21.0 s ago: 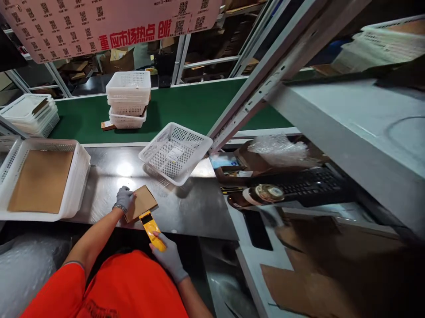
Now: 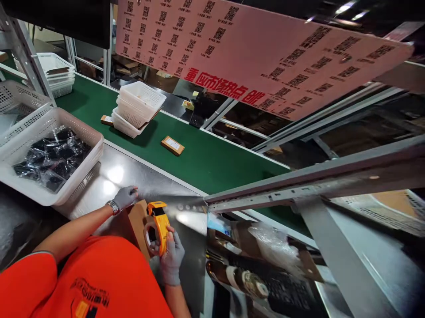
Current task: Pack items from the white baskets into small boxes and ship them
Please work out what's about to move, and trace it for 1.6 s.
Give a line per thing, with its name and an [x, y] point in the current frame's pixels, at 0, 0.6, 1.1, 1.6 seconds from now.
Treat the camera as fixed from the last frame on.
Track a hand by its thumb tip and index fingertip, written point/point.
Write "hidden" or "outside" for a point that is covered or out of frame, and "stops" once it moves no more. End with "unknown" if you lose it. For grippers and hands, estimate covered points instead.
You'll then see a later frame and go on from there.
yellow tape dispenser: hidden [152, 226] [153, 236] hidden
left hand: [139, 194]/[139, 194] [149, 201]/[139, 209] unknown

